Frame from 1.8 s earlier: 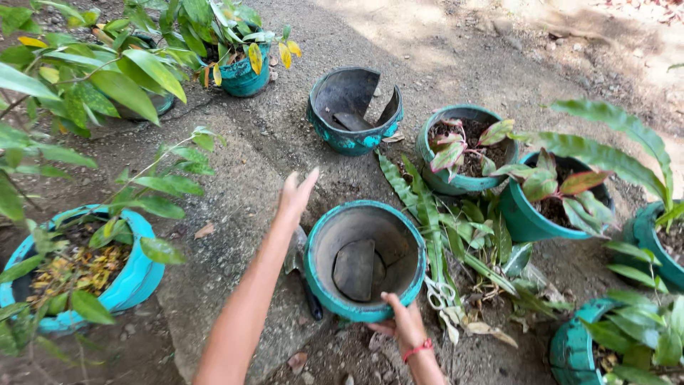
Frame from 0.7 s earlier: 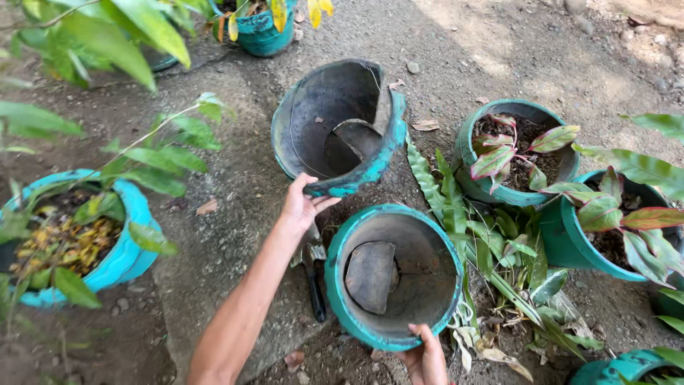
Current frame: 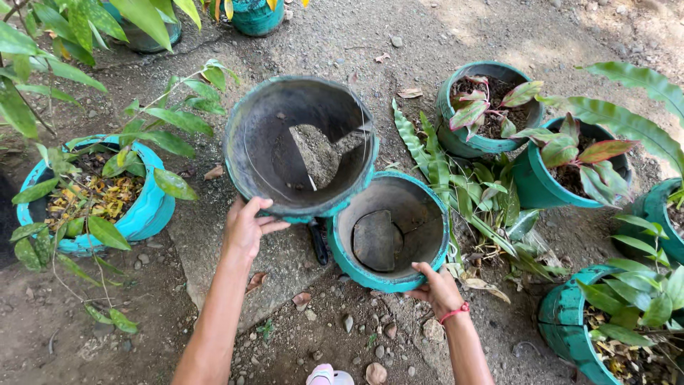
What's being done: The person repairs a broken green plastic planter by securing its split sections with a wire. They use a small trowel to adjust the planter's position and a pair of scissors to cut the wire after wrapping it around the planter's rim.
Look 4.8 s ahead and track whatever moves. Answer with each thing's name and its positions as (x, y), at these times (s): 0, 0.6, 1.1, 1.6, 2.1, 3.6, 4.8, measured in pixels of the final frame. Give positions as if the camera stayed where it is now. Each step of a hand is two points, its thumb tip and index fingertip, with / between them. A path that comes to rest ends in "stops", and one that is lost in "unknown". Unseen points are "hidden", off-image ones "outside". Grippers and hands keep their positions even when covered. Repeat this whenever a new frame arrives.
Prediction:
split teal and black planter: (300, 148) (295, 174) (256, 205) stops
half-moon dark rubber piece: (349, 119) (349, 119) (349, 119) (349, 119) (349, 119) (338, 126) (381, 150)
broad rounded dark rubber piece: (375, 240) (375, 248) (375, 248) (376, 245) (375, 241) (381, 234) (391, 224)
thin metal wire: (248, 160) (246, 192) (219, 230) (213, 238) stops
left hand: (267, 201)/(265, 188) (266, 229)/(262, 210) (234, 250)/(238, 250) (244, 255)/(242, 258) (248, 267)/(251, 283) (349, 139)/(348, 130) (366, 160)/(363, 147)
right hand: (417, 264)/(420, 266) (423, 248)/(444, 232) (381, 245)/(400, 226) (381, 241)/(401, 228) (383, 237)/(392, 233) (441, 225)/(453, 199) (436, 252)/(439, 245)

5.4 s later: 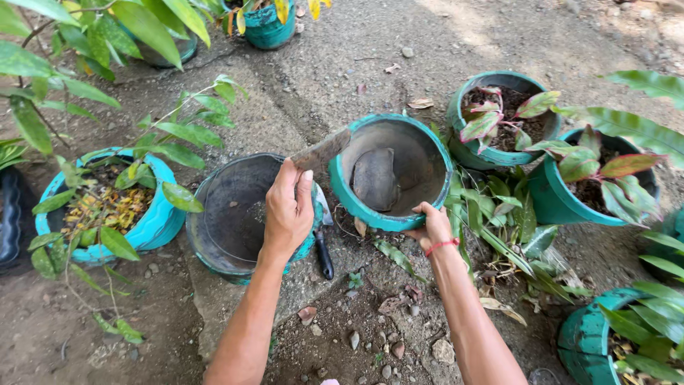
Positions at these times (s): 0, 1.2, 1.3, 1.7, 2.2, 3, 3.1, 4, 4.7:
half-moon dark rubber piece: (320, 153) (376, 217) (374, 218) (375, 215) (371, 253) stops
thin metal wire: (217, 246) (217, 246) (217, 246) (217, 246) (247, 253) (255, 268) (258, 290) (273, 256) (274, 259)
left hand: (306, 171)/(303, 166) (343, 234)/(350, 218) (343, 234)/(340, 218) (336, 225)/(341, 224) (234, 189)/(225, 174) (194, 153)/(202, 141) (186, 175)/(192, 161) (204, 192)/(202, 192) (194, 199)/(193, 194)
right hand: (417, 207)/(427, 204) (402, 224)/(395, 208) (401, 222)/(395, 206) (399, 225)/(393, 210) (382, 240)/(383, 235) (329, 159)/(323, 159) (335, 171)/(329, 173) (331, 181)/(335, 182) (328, 187)/(331, 186)

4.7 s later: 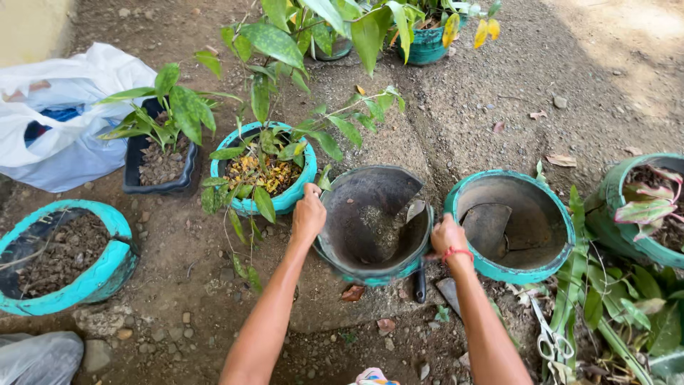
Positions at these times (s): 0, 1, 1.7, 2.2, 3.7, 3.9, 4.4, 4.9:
split teal and black planter: (374, 225) (376, 234) (376, 237) (372, 234) (370, 245) (363, 245) stops
thin metal wire: (369, 276) (353, 284) (351, 283) (354, 283) (343, 289) (339, 292) (336, 296) (337, 298)
left hand: (315, 196)/(314, 191) (331, 185)/(335, 181) (365, 165)/(369, 170) (345, 175)/(351, 174) (375, 182)/(388, 182) (372, 182)/(385, 183) stops
right hand: (438, 222)/(439, 221) (428, 242)/(423, 235) (429, 232)/(423, 227) (428, 221)/(421, 217) (428, 230)/(423, 225) (426, 229)/(419, 227) (428, 222)/(424, 223) (422, 222)/(418, 225)

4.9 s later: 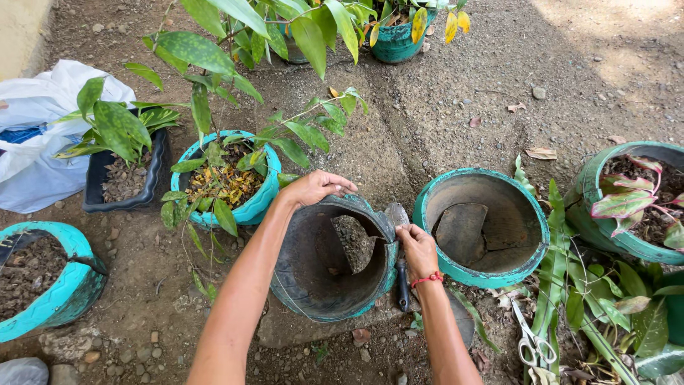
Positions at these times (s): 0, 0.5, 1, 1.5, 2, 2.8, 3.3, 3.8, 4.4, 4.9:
split teal and black planter: (332, 258) (339, 265) (346, 268) (348, 263) (351, 252) stops
round teal-rimmed empty planter: (481, 228) (481, 228) (481, 228) (481, 228) (481, 228) (481, 228) (481, 228) (488, 237) (502, 265) (492, 283)
broad rounded dark rubber piece: (461, 232) (461, 232) (461, 232) (461, 232) (461, 232) (461, 232) (461, 232) (469, 241) (468, 256) (460, 272)
thin metal wire: (305, 312) (316, 323) (325, 328) (331, 323) (349, 301) (423, 311) (458, 295) (489, 280) (523, 263) (468, 375)
left hand: (342, 191)/(354, 190) (352, 197)/(367, 197) (364, 204)/(382, 204) (362, 190)/(378, 189) (338, 164)/(351, 161) (438, 185)/(442, 189) (471, 236)/(471, 230) (446, 280)/(449, 274) (425, 301)/(433, 309) (443, 263)/(466, 265)
right hand: (398, 228)/(394, 232) (405, 223)/(402, 227) (403, 227)/(403, 231) (402, 213)/(404, 212) (433, 246)/(431, 249) (577, 238)/(573, 240) (540, 232)/(553, 233) (547, 243)/(540, 248) (574, 265)/(568, 263) (561, 279)/(550, 274)

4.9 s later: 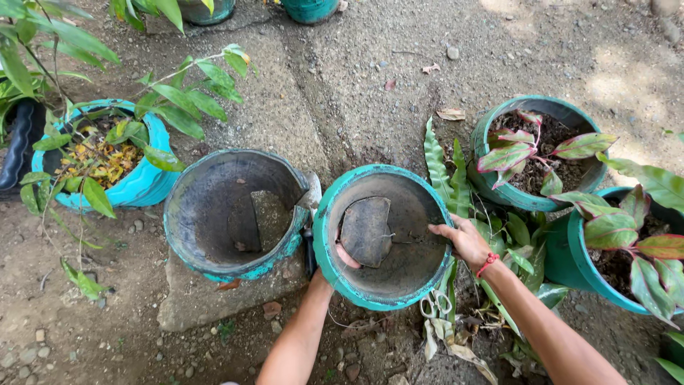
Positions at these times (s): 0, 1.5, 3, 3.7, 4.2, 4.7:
round teal-rimmed empty planter: (383, 236) (392, 236) (404, 207) (380, 202) stops
broad rounded dark rubber piece: (366, 230) (387, 217) (381, 202) (363, 208) stops
thin metal wire: (358, 323) (420, 258) (403, 239) (389, 243) stops
left hand: (338, 221)/(362, 222) (328, 214)/(361, 219) (354, 166)/(368, 180) (343, 170)/(336, 156) (338, 169)/(333, 149) (332, 179)/(333, 148)
right hand: (434, 226)/(430, 223) (406, 210)/(400, 205) (392, 202)/(390, 205) (379, 200)/(378, 210) (382, 200)/(381, 207) (381, 199)/(382, 206)

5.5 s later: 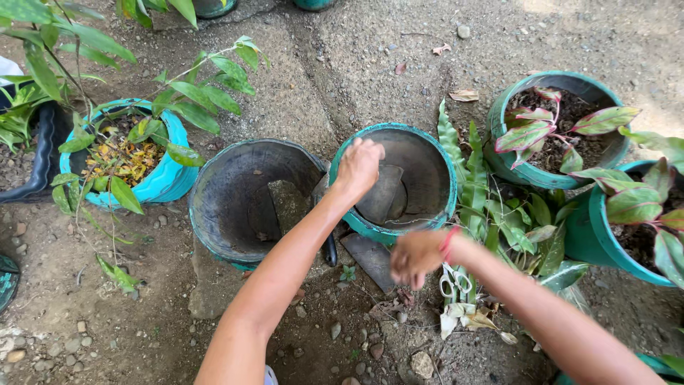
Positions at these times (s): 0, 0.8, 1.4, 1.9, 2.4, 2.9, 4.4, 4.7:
half-moon dark rubber piece: (370, 260) (369, 278) (430, 181) (400, 189) (396, 195) (388, 200) (395, 198) (395, 198)
broad rounded dark rubber piece: (382, 195) (383, 206) (380, 199) (366, 206) (367, 204) (365, 205) (367, 192) (367, 192)
thin metal wire: (411, 222) (408, 223) (388, 226) (389, 228) hidden hidden (406, 219) (416, 184)
left hand: (367, 165)/(375, 158) (380, 213)/(402, 188) (376, 217)/(396, 184) (392, 186)/(390, 186) (387, 195)/(381, 193) (381, 179)/(384, 180) (349, 203)/(343, 195) (354, 252)/(339, 246)
right hand: (404, 270)/(401, 271) (378, 283)/(388, 264) (439, 200)/(438, 191) (403, 207)/(417, 199) (413, 191)/(411, 186) (396, 187)/(400, 183) (456, 231)/(452, 231) (468, 215)/(452, 219)

